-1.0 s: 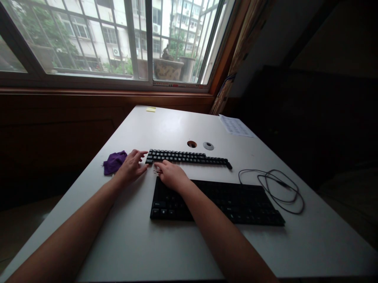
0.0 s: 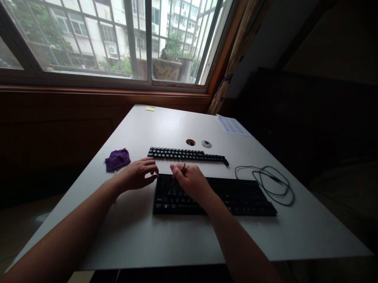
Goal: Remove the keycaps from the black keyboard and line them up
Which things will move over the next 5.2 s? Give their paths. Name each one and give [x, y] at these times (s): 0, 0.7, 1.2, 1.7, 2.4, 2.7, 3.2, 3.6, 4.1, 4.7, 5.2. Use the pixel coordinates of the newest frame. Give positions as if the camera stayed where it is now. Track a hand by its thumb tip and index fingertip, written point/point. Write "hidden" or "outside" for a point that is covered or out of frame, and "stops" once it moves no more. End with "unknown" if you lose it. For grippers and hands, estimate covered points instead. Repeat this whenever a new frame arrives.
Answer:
black keycap: hidden hidden [169, 184] [166, 178] [165, 171] [164, 170] [163, 167] [158, 160] [152, 156] [159, 164] [162, 168]
left hand: [157, 175]/[158, 176] [157, 179]/[162, 178] [158, 180]/[163, 177] [164, 185]/[168, 178] [162, 176]/[164, 170] [163, 176]/[163, 171] [164, 173]/[162, 166] [159, 166]/[158, 159] [154, 162]/[152, 156] [159, 169]/[159, 159] [160, 174]/[161, 160]
right hand: [173, 165]/[176, 179] [163, 178]/[169, 186] [171, 169]/[172, 181] [172, 167]/[171, 177] [176, 162]/[171, 167] [175, 163]/[171, 167] [177, 162]/[172, 166] [183, 158]/[176, 165] [181, 161]/[175, 168] [177, 162]/[171, 164] [166, 172]/[165, 167]

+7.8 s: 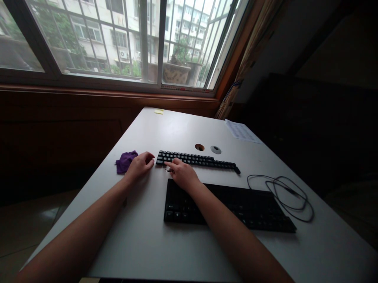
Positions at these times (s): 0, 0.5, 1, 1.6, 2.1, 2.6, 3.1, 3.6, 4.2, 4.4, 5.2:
wire keycap puller: [171, 171] [172, 170] [171, 170] [171, 170] [180, 161] [199, 182] [196, 188] [200, 183] stops
left hand: [153, 161]/[154, 159] [154, 161]/[155, 160] [155, 161]/[155, 160] [155, 161]/[155, 160] [153, 160]/[155, 159] [165, 172]/[168, 173] [171, 181]/[173, 183] [174, 185]/[176, 186] [175, 191]/[177, 192] stops
right hand: [173, 172]/[165, 163] [173, 172]/[165, 163] [173, 171]/[165, 162] [173, 172]/[165, 162] [176, 159]/[172, 155] [193, 180]/[194, 191] [187, 186]/[194, 197] [194, 179]/[195, 193] [196, 178]/[197, 193] [199, 176]/[197, 190] [197, 178]/[199, 193]

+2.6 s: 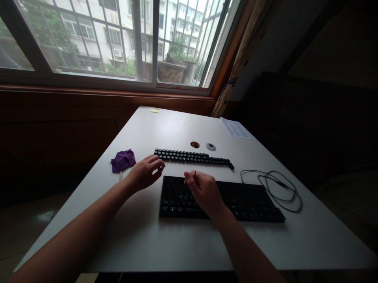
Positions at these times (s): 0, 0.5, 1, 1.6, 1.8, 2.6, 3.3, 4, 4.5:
black keycap: hidden hidden hidden hidden [183, 194] [183, 193] [180, 189] [175, 181] [174, 179]
left hand: [160, 169]/[163, 170] [166, 177]/[168, 179] [168, 182]/[171, 182] [170, 187]/[172, 188] [170, 186]/[171, 188] [170, 186]/[171, 188] [177, 196]/[178, 189] [174, 184]/[176, 179] [173, 182]/[173, 175]
right hand: [186, 175]/[188, 186] [181, 181]/[188, 192] [187, 174]/[189, 188] [189, 173]/[191, 188] [192, 171]/[191, 185] [191, 173]/[193, 188] [189, 175]/[188, 184] [198, 167]/[191, 174] [203, 166]/[193, 174]

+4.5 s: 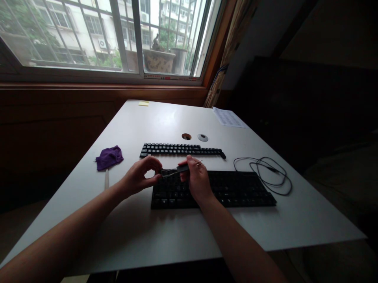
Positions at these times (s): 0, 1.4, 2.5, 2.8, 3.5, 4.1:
wire keycap puller: [182, 169] [178, 177] [160, 157] [160, 157] [159, 162] [161, 163]
black keycap: [162, 173] [163, 172] [156, 157] stops
left hand: [160, 176]/[160, 169] [161, 178]/[160, 170] [134, 150]/[133, 147] [135, 150]/[134, 147] stops
right hand: [191, 157]/[181, 165] [167, 176]/[164, 170] [157, 158]/[157, 156] [157, 158]/[157, 155] [158, 161]/[152, 160] [158, 160]/[153, 159]

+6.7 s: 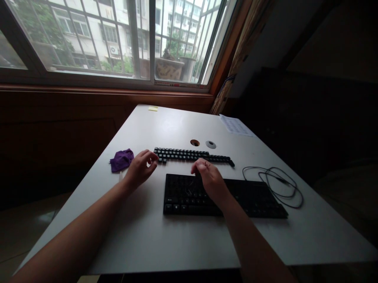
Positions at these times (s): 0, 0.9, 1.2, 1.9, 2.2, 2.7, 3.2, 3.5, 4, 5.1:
wire keycap puller: [198, 171] [200, 177] [202, 174] [197, 177] [195, 177] [194, 176] [194, 178] [194, 179] [194, 183] [195, 174]
black keycap: hidden [191, 193] [192, 193] [183, 187] [178, 183] [176, 178] [178, 179] [178, 177] [180, 178] [183, 168]
left hand: [155, 162]/[157, 162] [167, 182]/[167, 184] [166, 182]/[165, 185] [178, 192]/[179, 184] [175, 187]/[176, 181] [175, 181]/[177, 176] [176, 184]/[178, 179] [175, 183]/[176, 176] [174, 183]/[174, 176] [148, 152]/[147, 152]
right hand: [199, 162]/[194, 173] [192, 172]/[194, 185] [197, 167]/[196, 182] [196, 170]/[192, 180] [198, 168]/[192, 176] [199, 166]/[193, 174] [193, 173]/[190, 181] [192, 176]/[189, 182] [188, 178]/[184, 176] [187, 171]/[185, 167]

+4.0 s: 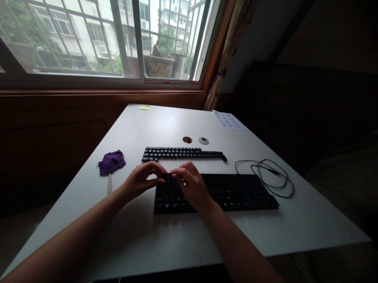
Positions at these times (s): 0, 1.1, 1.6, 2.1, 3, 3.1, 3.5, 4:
wire keycap puller: [182, 181] [184, 171] [168, 160] [166, 161] [169, 163] stops
black keycap: [168, 176] [171, 166] [162, 160] [160, 160] stops
left hand: [163, 182]/[163, 174] [135, 152]/[134, 152] [131, 153]/[130, 150] [133, 154]/[133, 152] stops
right hand: [176, 176]/[172, 174] [176, 169]/[174, 165] [163, 161]/[164, 159] [163, 161]/[163, 160] [164, 164]/[159, 164] stops

